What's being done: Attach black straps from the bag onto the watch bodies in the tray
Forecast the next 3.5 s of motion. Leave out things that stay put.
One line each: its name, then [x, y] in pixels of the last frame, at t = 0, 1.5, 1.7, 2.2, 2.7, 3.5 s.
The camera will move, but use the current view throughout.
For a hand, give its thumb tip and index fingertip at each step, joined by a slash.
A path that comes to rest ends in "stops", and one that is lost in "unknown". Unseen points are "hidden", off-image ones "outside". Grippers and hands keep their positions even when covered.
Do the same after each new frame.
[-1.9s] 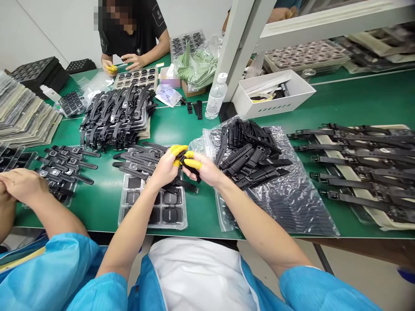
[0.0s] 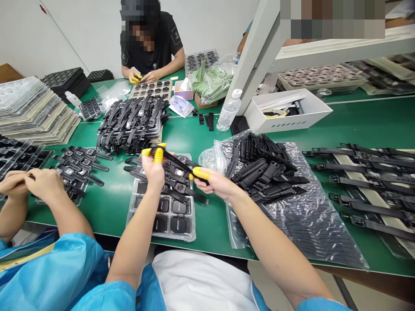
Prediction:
black square watch body: [154, 153] [190, 169] [190, 170] [191, 170] [192, 167] [144, 163]
black watch strap pair: [182, 165] [199, 173] [200, 174] [200, 175] [200, 171] [157, 167]
left hand: [159, 148]/[156, 149] [194, 172]/[200, 162] [194, 173]/[201, 165] [194, 173]/[201, 165] [195, 172]/[199, 157] [141, 165]/[146, 163]
right hand: [191, 171]/[194, 178] [195, 170]/[200, 172] [194, 171]/[200, 173] [196, 170]/[202, 172] [195, 168]/[199, 171] [204, 162]/[201, 161]

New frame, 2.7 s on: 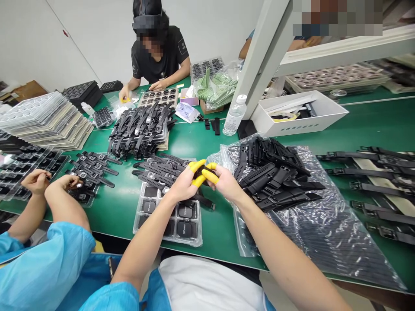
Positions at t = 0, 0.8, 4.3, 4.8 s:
black square watch body: [198, 171] [152, 167] hidden hidden
black watch strap pair: [206, 175] [164, 171] hidden hidden
left hand: [201, 176]/[206, 161] [149, 169]/[154, 167] unknown
right hand: [201, 172]/[205, 175] [211, 166]/[207, 165] [227, 175]/[228, 173] [227, 175]/[228, 173]

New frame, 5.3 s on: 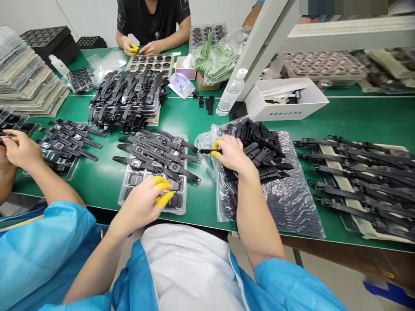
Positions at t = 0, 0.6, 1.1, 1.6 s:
black square watch body: hidden [170, 181] [185, 138] [191, 142]
black watch strap pair: [211, 151] [210, 138] [200, 148] [201, 154]
left hand: [167, 192]/[170, 187] [171, 183]/[172, 185] [186, 140]/[193, 130] [186, 145]/[201, 137]
right hand: [214, 153]/[214, 151] [206, 139]/[212, 139] [196, 141]/[198, 144] [194, 145]/[194, 151]

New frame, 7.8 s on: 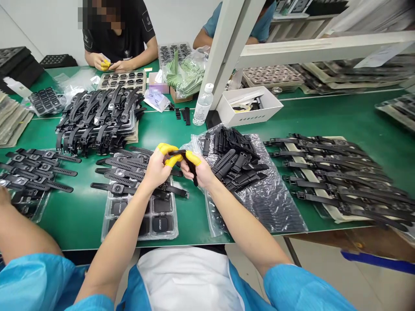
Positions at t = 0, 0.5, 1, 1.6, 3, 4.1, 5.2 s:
black square watch body: [172, 154] [170, 168] [160, 152] [167, 156] [176, 167] [154, 166] hidden
black watch strap pair: [191, 166] [183, 172] [180, 167] [183, 166] [183, 170] [168, 168] hidden
left hand: [179, 158]/[178, 153] [152, 146]/[159, 141] [170, 154]/[164, 150] [170, 157]/[170, 148] [176, 166]/[183, 158] [141, 164]/[148, 161] [135, 210]/[138, 208]
right hand: [187, 153]/[185, 162] [176, 163]/[178, 171] [177, 162]/[178, 172] [177, 162]/[179, 163] [178, 164]/[186, 170] [175, 173]/[178, 180] [189, 155]/[187, 153]

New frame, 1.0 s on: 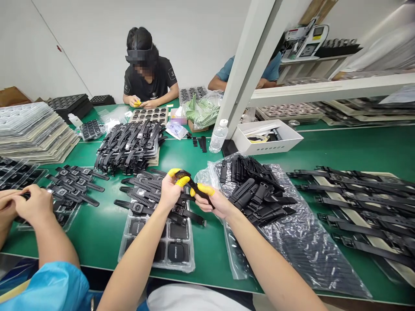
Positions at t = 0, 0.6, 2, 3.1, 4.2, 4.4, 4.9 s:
black square watch body: [181, 175] [186, 179] [194, 191] [174, 187] hidden hidden hidden
black watch strap pair: [199, 191] [201, 190] [201, 194] [187, 190] hidden hidden hidden
left hand: [190, 177]/[184, 174] [188, 180]/[189, 171] [194, 190]/[201, 182] [162, 184]/[168, 182] [152, 230]/[155, 229] [151, 238]/[153, 234] [153, 237]/[161, 230]
right hand: [196, 185]/[197, 195] [196, 186]/[198, 187] [197, 187]/[204, 195] [194, 196]/[196, 203] [207, 180]/[205, 177] [219, 176]/[225, 172] [219, 179]/[225, 174]

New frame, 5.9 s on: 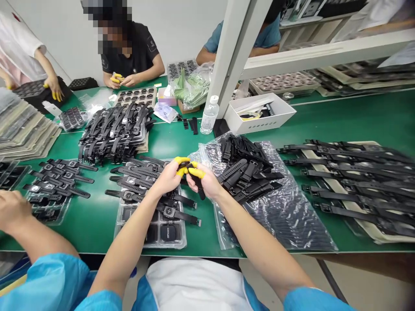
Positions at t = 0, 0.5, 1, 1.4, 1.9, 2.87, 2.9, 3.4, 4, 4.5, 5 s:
black square watch body: [184, 165] [185, 171] [183, 167] [184, 170] [183, 170] [155, 157] [152, 156] [179, 167] [180, 168] [183, 166] [181, 170]
black watch strap pair: [198, 182] [198, 185] [198, 181] [199, 181] [196, 179] [179, 172] [177, 171] [189, 175] [191, 175] stops
left hand: [183, 170]/[189, 161] [178, 176]/[192, 165] [179, 171]/[190, 160] [184, 173]/[190, 165] [182, 175]/[190, 166] [165, 155]/[158, 155] [161, 153]/[154, 154] [178, 172]/[184, 160] [176, 171]/[188, 163] [181, 170]/[188, 159] [181, 175]/[187, 164]
right hand: [188, 169]/[189, 172] [185, 176]/[188, 180] [190, 167]/[191, 165] [189, 166]/[193, 164] [187, 167]/[191, 165] [182, 172]/[185, 181] [181, 173]/[184, 181] [183, 170]/[186, 173] [184, 170]/[187, 173] [187, 166]/[189, 170] [185, 171]/[188, 173]

